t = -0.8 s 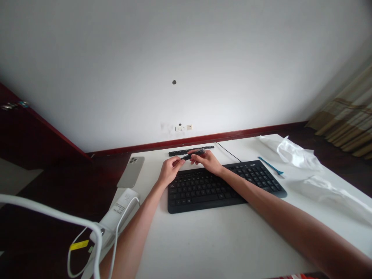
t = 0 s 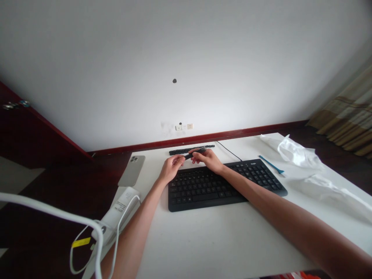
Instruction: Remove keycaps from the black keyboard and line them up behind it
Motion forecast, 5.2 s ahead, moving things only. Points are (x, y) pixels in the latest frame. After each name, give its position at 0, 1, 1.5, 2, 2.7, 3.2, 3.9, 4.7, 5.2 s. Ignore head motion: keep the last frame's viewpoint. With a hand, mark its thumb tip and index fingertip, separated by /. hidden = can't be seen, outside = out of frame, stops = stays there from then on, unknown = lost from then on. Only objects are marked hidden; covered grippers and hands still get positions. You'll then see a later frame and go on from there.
black keycap puller: (195, 153) (195, 153) (195, 153) (195, 153) (195, 153) (195, 153) (196, 152) (235, 149) (235, 151)
left hand: (185, 158)/(185, 159) (184, 158)/(182, 167) (184, 158)/(183, 165) (185, 158)/(185, 164) (185, 158)/(183, 167) (185, 159)/(183, 166) (185, 159)/(183, 167) (186, 162)/(188, 163) (230, 207)/(227, 177)
right hand: (193, 153)/(189, 153) (192, 155)/(189, 155) (194, 153)/(189, 154) (194, 153)/(189, 154) (194, 153)/(189, 154) (193, 153)/(189, 154) (194, 152)/(189, 154) (230, 151)/(227, 149) (232, 151)/(230, 150)

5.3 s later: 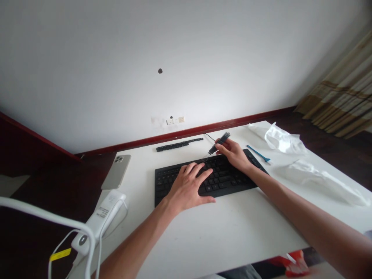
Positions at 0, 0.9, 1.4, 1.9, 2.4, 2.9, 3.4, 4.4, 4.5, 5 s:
black keycap puller: (220, 143) (217, 147) (214, 148) (204, 151) (208, 150) (208, 152) (212, 148) (214, 144) (215, 144) (201, 161)
left hand: (217, 202)/(213, 170) (214, 202)/(216, 175) (214, 201)/(215, 178) (213, 200)/(214, 178) (214, 200)/(215, 177) (214, 199)/(214, 178) (215, 198)/(217, 177) (217, 198)/(217, 175) (218, 197)/(217, 174) (198, 170)/(197, 154)
right hand: (216, 144)/(216, 143) (214, 147)/(214, 147) (212, 154)/(209, 153) (202, 157)/(206, 159) (206, 154)/(206, 157) (208, 158)/(204, 161) (212, 152)/(205, 155) (210, 150)/(207, 147) (210, 149)/(209, 146) (201, 173)/(198, 162)

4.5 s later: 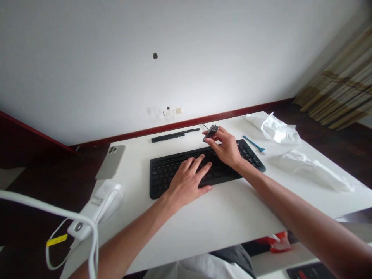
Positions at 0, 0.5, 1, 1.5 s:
black keycap puller: (210, 133) (196, 151) (148, 132) (145, 133)
black keycap: hidden hidden (210, 154) (212, 142)
left hand: (211, 186)/(211, 164) (193, 160)/(192, 144) (148, 140)/(152, 139) (145, 141)/(150, 140)
right hand: (205, 139)/(204, 136) (195, 163)/(193, 152) (200, 160)/(197, 157) (210, 141)/(208, 141)

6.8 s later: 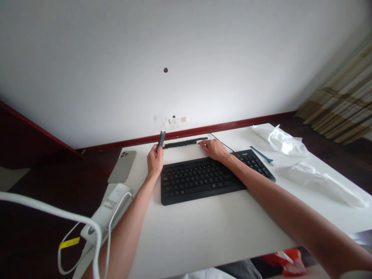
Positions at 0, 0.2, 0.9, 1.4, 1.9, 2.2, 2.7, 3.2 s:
black keycap puller: (161, 140) (161, 141) (164, 142) (188, 148) (190, 149) stops
left hand: (161, 147)/(165, 147) (161, 147)/(165, 147) (164, 148)/(167, 147) (182, 154)/(184, 145) (184, 155)/(182, 154) (183, 155)/(182, 154) (184, 156)/(183, 157) (185, 156)/(183, 158)
right hand: (201, 144)/(199, 144) (201, 144)/(198, 142) (200, 144)/(199, 144) (190, 158)/(189, 150) (192, 151)/(188, 148) (192, 152)/(187, 148) (193, 151)/(189, 151) (194, 150)/(190, 151)

